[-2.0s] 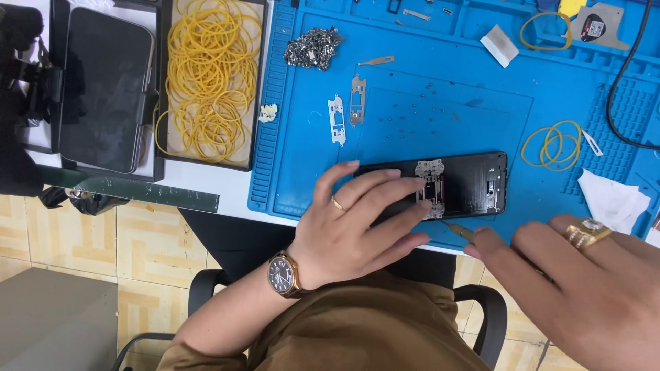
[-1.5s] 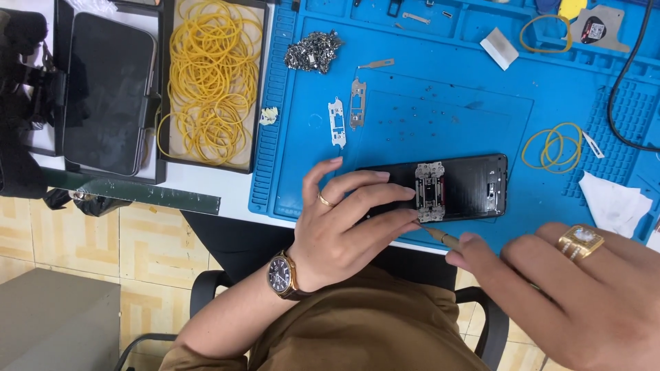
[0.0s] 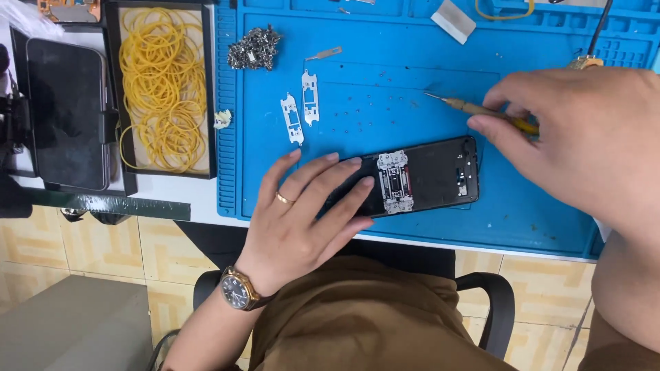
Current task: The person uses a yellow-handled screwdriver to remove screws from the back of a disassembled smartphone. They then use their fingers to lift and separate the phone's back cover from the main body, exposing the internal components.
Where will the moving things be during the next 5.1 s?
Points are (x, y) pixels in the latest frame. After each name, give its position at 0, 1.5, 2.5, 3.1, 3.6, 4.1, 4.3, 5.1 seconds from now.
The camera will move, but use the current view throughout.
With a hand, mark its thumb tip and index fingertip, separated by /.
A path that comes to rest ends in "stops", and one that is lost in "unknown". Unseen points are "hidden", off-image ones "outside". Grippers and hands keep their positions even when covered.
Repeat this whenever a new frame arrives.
yellow-handled screwdriver: (481, 110) (470, 100) stops
black flip phone half, plain: (351, 188) (354, 189) (359, 204) (364, 208) (362, 210) (350, 205) (352, 201) (347, 201)
black flip phone half with small cutouts: (441, 173) (436, 179) (435, 186) (438, 191) (440, 191) (452, 185) (453, 184) (439, 187)
silver metal hinge assembly: (395, 182) (393, 185) (399, 201) (401, 206) (398, 208) (390, 202) (391, 197) (388, 195)
left hand: (374, 219)/(369, 182) (363, 227)/(355, 149) (369, 226)/(364, 186) (369, 225)/(365, 195) (350, 210)/(355, 195) (346, 203)/(348, 185) (349, 199)/(351, 184) (347, 197)/(349, 182)
right hand: (472, 126)/(489, 108) (427, 192)/(418, 147) (435, 178)/(426, 151) (436, 180)/(433, 170) (440, 183)/(434, 171) (448, 188)/(443, 146) (437, 177)/(425, 147) (401, 184)/(404, 180)

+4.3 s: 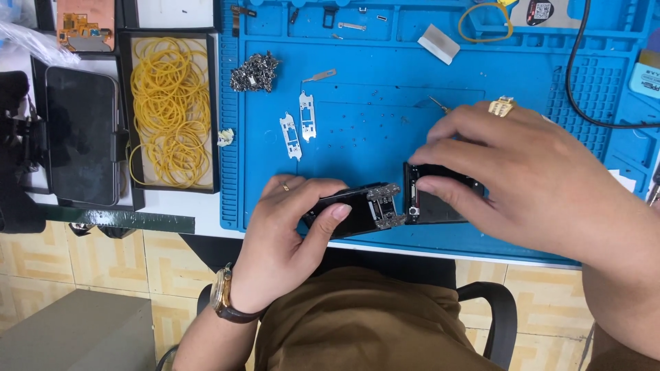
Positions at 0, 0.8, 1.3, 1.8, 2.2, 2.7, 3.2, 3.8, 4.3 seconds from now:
black flip phone half with small cutouts: (442, 194) (422, 203) stops
silver metal hinge assembly: (385, 207) (382, 204) (386, 212) (394, 215) (394, 212) (400, 191) (389, 203) (381, 206) (379, 207)
left hand: (345, 209)/(347, 195) (343, 207)/(345, 193) (340, 212)/(346, 196) (344, 213)/(346, 196) (352, 210)/(347, 191) (354, 207)/(338, 172) (359, 219)/(348, 176) (351, 208)/(344, 176) (347, 205)/(345, 177)
right hand: (428, 187)/(417, 159) (394, 194)/(398, 190) (398, 202)/(399, 200) (409, 203)/(410, 200) (409, 201)/(411, 198) (413, 181)/(421, 181) (398, 187)/(401, 193) (392, 189)/(398, 201) (391, 187)/(402, 198)

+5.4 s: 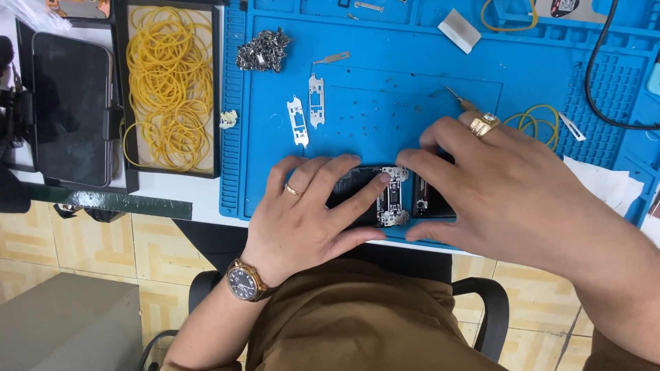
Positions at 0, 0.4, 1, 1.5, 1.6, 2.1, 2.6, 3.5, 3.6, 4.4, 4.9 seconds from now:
black flip phone half with small cutouts: (438, 198) (438, 198) (438, 198) (438, 198) (456, 186) (458, 193) (452, 187) (442, 195) (443, 193) (449, 195) (450, 190)
left hand: (388, 235)/(384, 177) (392, 246)/(382, 170) (390, 239)/(381, 179) (382, 233)/(385, 180) (382, 231)/(387, 178) (379, 230)/(390, 181) (383, 239)/(386, 195) (389, 237)/(382, 184) (392, 237)/(384, 180) (407, 222)/(403, 174) (407, 226)/(400, 180)
right hand: (412, 242)/(409, 163) (397, 226)/(405, 160) (394, 234)/(400, 162) (454, 199)/(458, 121) (450, 200)/(451, 132) (456, 205)/(453, 153) (451, 168)/(452, 159) (443, 171)/(418, 163) (444, 173)/(417, 160) (449, 173)/(424, 160) (441, 173)/(431, 152)

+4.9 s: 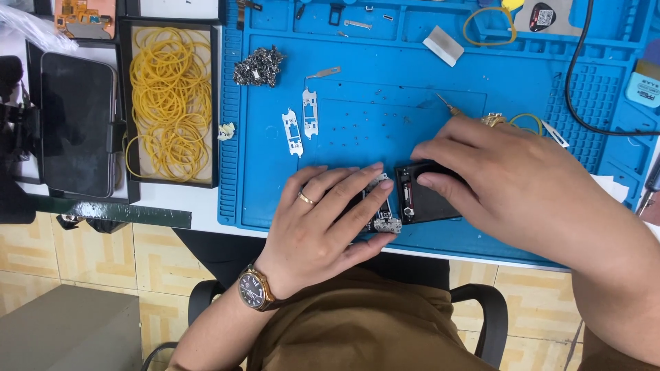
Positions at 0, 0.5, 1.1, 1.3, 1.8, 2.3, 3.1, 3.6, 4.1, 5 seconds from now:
black flip phone half with small cutouts: (432, 194) (434, 189) (434, 192) (434, 196) (433, 193) (437, 202) (439, 205) (441, 201) (451, 195) (449, 192)
silver metal hinge assembly: (384, 208) (378, 204) (378, 202) (379, 202) (385, 201) (398, 201) (384, 194) (389, 201) (392, 198) (387, 202)
left hand: (396, 230)/(388, 186) (392, 228)/(383, 181) (394, 228)/(385, 177) (395, 226)/(384, 175) (401, 225)/(386, 177) (412, 235)/(402, 187) (411, 255)/(406, 194) (402, 233)/(398, 174) (403, 227)/(404, 173) (398, 221)/(393, 161)
right hand: (428, 179)/(419, 158) (426, 207)/(410, 157) (432, 222)/(405, 162) (437, 231)/(404, 159) (435, 231)/(408, 154) (428, 242)/(409, 162) (430, 248)/(414, 167) (434, 247)/(416, 165) (442, 240)/(432, 159) (443, 235)/(432, 152)

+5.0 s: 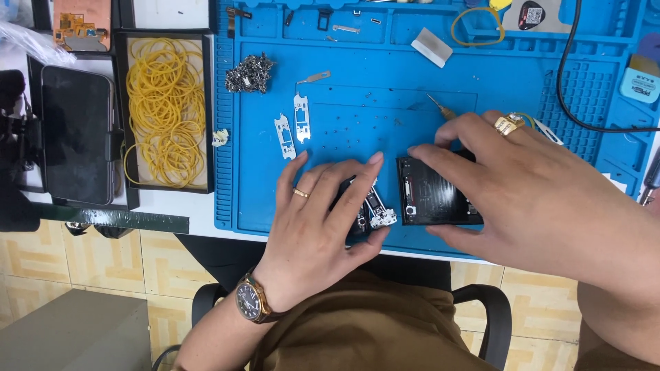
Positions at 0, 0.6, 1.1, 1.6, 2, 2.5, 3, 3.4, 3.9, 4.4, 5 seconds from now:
black flip phone half with small cutouts: (437, 193) (425, 200) (427, 218) (429, 220) (429, 216) (424, 203) (421, 197) (420, 195) (414, 207) (408, 207) (404, 211)
silver metal hinge assembly: (375, 204) (380, 207) (383, 219) (380, 223) (381, 216) (384, 202) (385, 198) (387, 197) (386, 201) (383, 201) (377, 206)
left hand: (388, 223)/(379, 163) (393, 235)/(377, 168) (390, 255)/(388, 210) (384, 257)/(386, 215) (386, 252)/(391, 211) (398, 261)/(400, 191) (400, 253)/(398, 186) (399, 249)/(398, 188) (398, 249)/(397, 191) (356, 234)/(350, 183) (359, 237)/(356, 177)
right hand: (434, 236)/(420, 153) (418, 239)/(399, 164) (419, 264)/(396, 179) (420, 269)/(397, 179) (420, 261)/(402, 175) (415, 243)/(405, 167) (425, 232)/(404, 166) (422, 237)/(402, 162) (398, 231)/(402, 168) (397, 233)/(404, 172) (391, 231)/(386, 171)

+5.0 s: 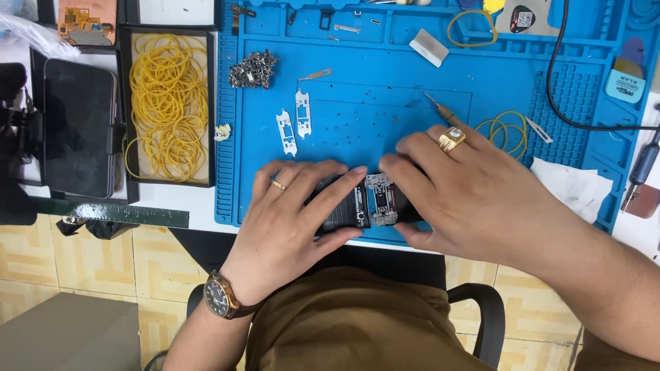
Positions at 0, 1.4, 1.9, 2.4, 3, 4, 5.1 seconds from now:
black flip phone half with small cutouts: (406, 203) (422, 208) (416, 203) (413, 199) (413, 196) (410, 205) (411, 196)
left hand: (363, 228)/(361, 169) (370, 223)/(361, 165) (371, 222)/(369, 164) (373, 225)/(369, 165) (380, 234)/(370, 174) stops
right hand: (394, 224)/(389, 164) (410, 193)/(389, 179) (401, 186)/(383, 172) (396, 183)/(392, 164) (401, 176)/(401, 160) (385, 182)/(394, 168) (411, 225)/(390, 166)

